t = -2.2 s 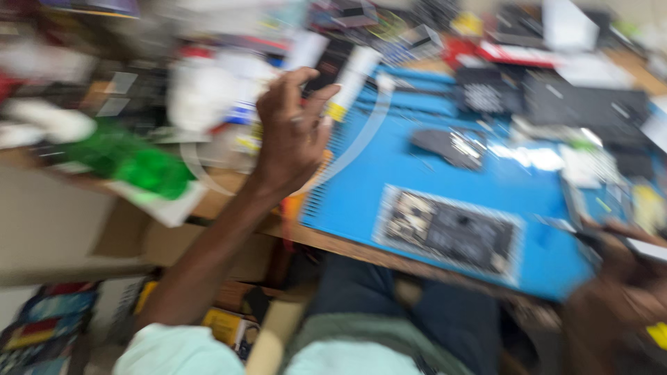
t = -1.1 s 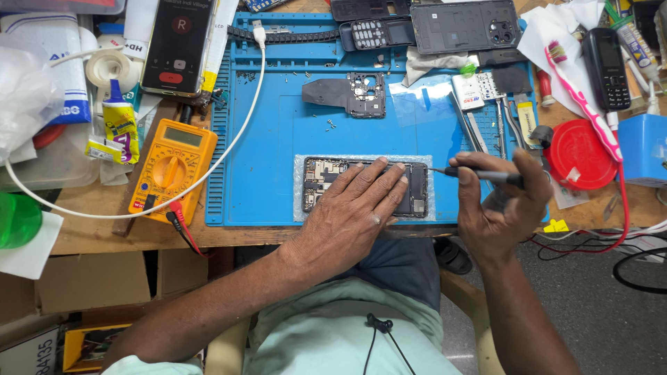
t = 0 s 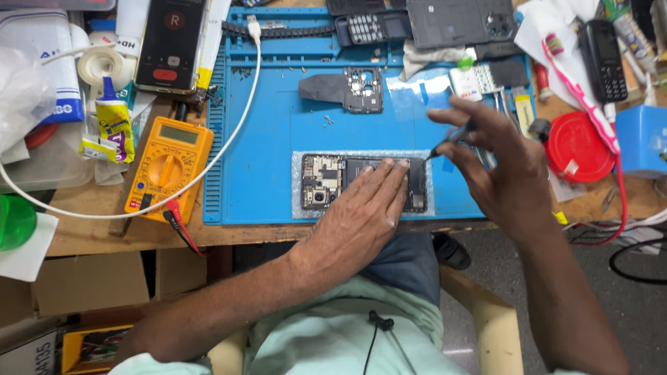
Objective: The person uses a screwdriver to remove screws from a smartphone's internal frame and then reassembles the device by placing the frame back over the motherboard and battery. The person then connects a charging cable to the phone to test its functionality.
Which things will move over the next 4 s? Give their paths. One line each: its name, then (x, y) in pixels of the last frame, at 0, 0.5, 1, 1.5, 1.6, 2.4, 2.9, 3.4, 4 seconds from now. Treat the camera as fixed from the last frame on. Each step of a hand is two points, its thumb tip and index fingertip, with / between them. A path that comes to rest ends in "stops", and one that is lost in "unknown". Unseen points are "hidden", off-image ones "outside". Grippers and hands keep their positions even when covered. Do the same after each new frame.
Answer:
black and silver precision screwdriver: (452, 138) (455, 136) (502, 133) (521, 155) (524, 136) (350, 70) (403, 76) (496, 150) (489, 147)
left hand: (386, 213)/(400, 173) (389, 214)/(401, 175) (415, 216)/(421, 183) (400, 215)/(420, 182) (384, 220)/(399, 179) (371, 221)/(384, 192) stops
right hand: (441, 146)/(458, 102) (435, 141)/(465, 91) (470, 143)/(478, 112) (493, 137)/(523, 119) (491, 140)/(525, 125) (336, 83)/(349, 30) (389, 94)/(430, 45) (484, 148)/(543, 122) (476, 146)/(530, 118)

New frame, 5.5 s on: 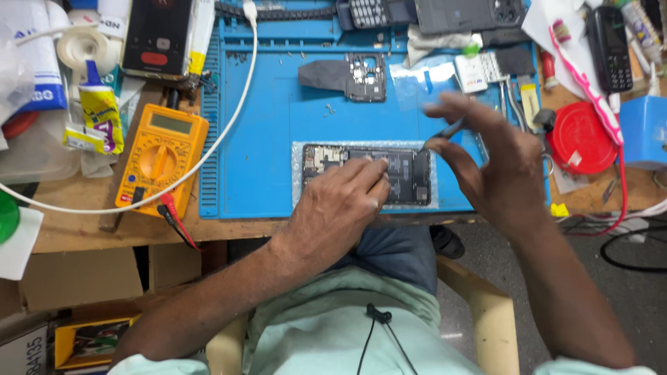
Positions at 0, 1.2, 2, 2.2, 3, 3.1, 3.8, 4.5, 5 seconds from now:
black and silver precision screwdriver: (445, 132) (463, 134) (371, 77) (388, 77) (503, 164) (502, 163) (510, 164) (501, 167) (473, 159)
left hand: (367, 201)/(376, 180) (377, 205)/(388, 181) (295, 170)/(292, 141) (303, 170)/(297, 142) (369, 191)/(354, 144) (370, 192)/(357, 146) (410, 205)/(424, 162) (408, 208)/(420, 165) (387, 200)/(413, 159)
right hand: (430, 141)/(454, 97) (448, 150)/(476, 100) (360, 87)/(378, 29) (375, 83)/(408, 27) (494, 160)/(557, 139) (492, 160)/(555, 139) (498, 161)/(567, 143) (488, 164)/(552, 146) (454, 162)/(482, 114)

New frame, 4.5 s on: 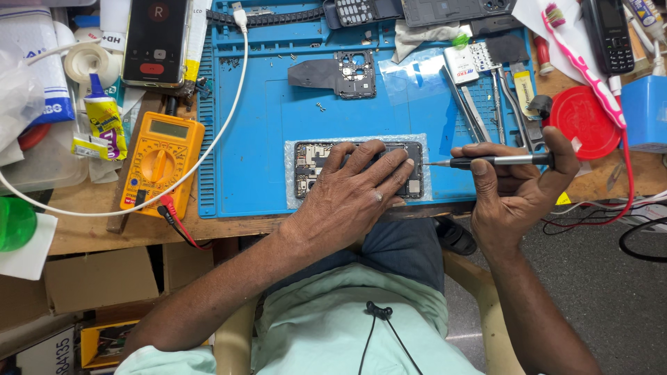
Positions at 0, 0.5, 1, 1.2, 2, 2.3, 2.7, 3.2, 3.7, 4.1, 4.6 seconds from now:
black and silver precision screwdriver: (490, 161) (461, 157) (467, 143) (456, 159) (459, 150) (485, 141) (467, 159) hidden hidden hidden hidden
black motherboard cover frame with flap: (336, 74) (336, 74) (336, 74) (336, 74) (336, 74) (336, 74) (336, 74) (355, 84) (372, 77) (355, 92) (351, 44)
left hand: (400, 206)/(409, 163) (379, 199)/(402, 158) (384, 198)/(402, 156) (384, 198)/(403, 155) (376, 196)/(407, 156) (373, 197)/(404, 150) (307, 219)/(293, 149) (318, 148)/(315, 80) (331, 72)/(339, 74) (328, 84)/(329, 83) (343, 22)/(334, 3)
right hand: (477, 159)/(539, 138) (438, 159)/(458, 111) (432, 160)/(455, 110) (432, 162)/(453, 113) (431, 153)/(450, 103) (479, 142)/(482, 129) (481, 119)/(472, 89) (368, 114)/(392, 66) (416, 109)/(421, 71) (373, 128)/(368, 81) (367, 92)/(362, 55)

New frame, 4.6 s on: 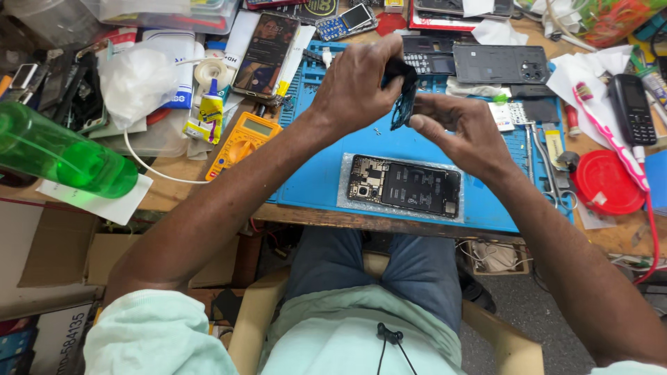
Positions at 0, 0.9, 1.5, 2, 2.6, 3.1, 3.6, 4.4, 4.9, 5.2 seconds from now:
black motherboard cover frame with flap: (402, 92) (412, 88) (400, 133) (413, 145) (411, 158) (405, 167) (403, 173) (390, 179) (388, 181) (383, 184)
left hand: (400, 76)/(397, 62) (405, 102)/(402, 97) (376, 109)/(375, 92) (366, 147)/(372, 135) (373, 142)/(376, 140) (362, 149)/(358, 142) (318, 121)/(316, 114) (353, 165)/(351, 156) (339, 140)/(341, 148) (318, 123)/(322, 113)
right hand: (412, 125)/(409, 100) (436, 104)/(433, 92) (412, 113)/(417, 87) (428, 123)/(427, 103) (426, 138)/(429, 115) (423, 144)/(424, 122) (417, 153)/(417, 129) (402, 161)/(407, 137) (403, 163)/(405, 137) (396, 167)/(397, 142)

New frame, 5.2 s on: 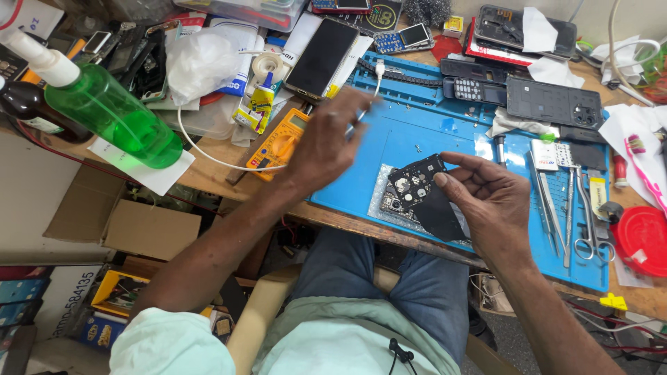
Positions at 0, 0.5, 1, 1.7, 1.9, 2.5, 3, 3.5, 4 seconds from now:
black motherboard cover frame with flap: (426, 194) (424, 198) (418, 199) (416, 206) (417, 209) (415, 209) (412, 209) (409, 211) (399, 224)
left hand: (372, 124)/(378, 116) (407, 169)/(404, 162) (386, 139)/(385, 144) (408, 170)/(411, 166) (398, 172)/(405, 168) (407, 176)/(405, 168) (408, 172)/(401, 170) (354, 100)/(348, 104) (401, 198)/(401, 194)
right hand: (440, 180)/(444, 156) (434, 185)/(437, 161) (432, 189)/(436, 163) (426, 195)/(429, 167) (427, 197)/(428, 167) (423, 199)/(427, 167) (423, 200)/(427, 168) (423, 201)/(427, 171) (429, 197)/(423, 183)

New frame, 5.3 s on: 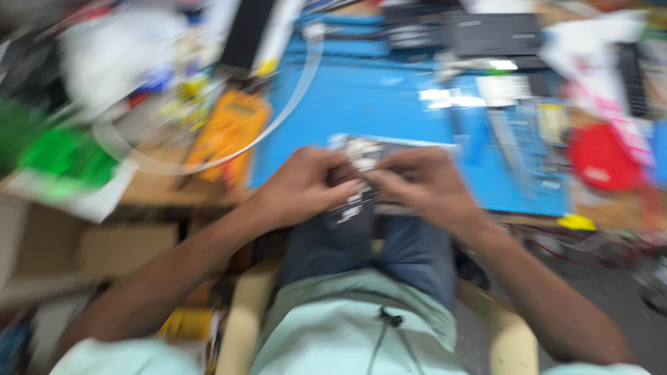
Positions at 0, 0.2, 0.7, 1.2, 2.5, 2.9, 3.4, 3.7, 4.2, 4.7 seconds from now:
black motherboard cover frame with flap: (352, 214) (371, 205) (349, 189) (356, 221) (420, 274) (422, 274) (433, 290) (436, 282) (431, 281) (441, 267)
left hand: (357, 191)/(356, 188) (358, 187)/(361, 181) (319, 159)/(319, 154) (347, 187)/(350, 183) (422, 251)/(422, 242) (406, 243)/(407, 237) (429, 260)/(430, 254) (430, 258)/(430, 251) (428, 252)/(431, 243) (442, 241)/(443, 231)
right hand: (375, 181)/(370, 179) (396, 181)/(400, 175) (419, 181)/(418, 175) (499, 252)/(499, 229) (444, 251)/(447, 244) (447, 244)/(450, 244) (468, 263)/(468, 258) (459, 257)/(453, 258) (458, 257)/(451, 252) (459, 248)/(451, 236)

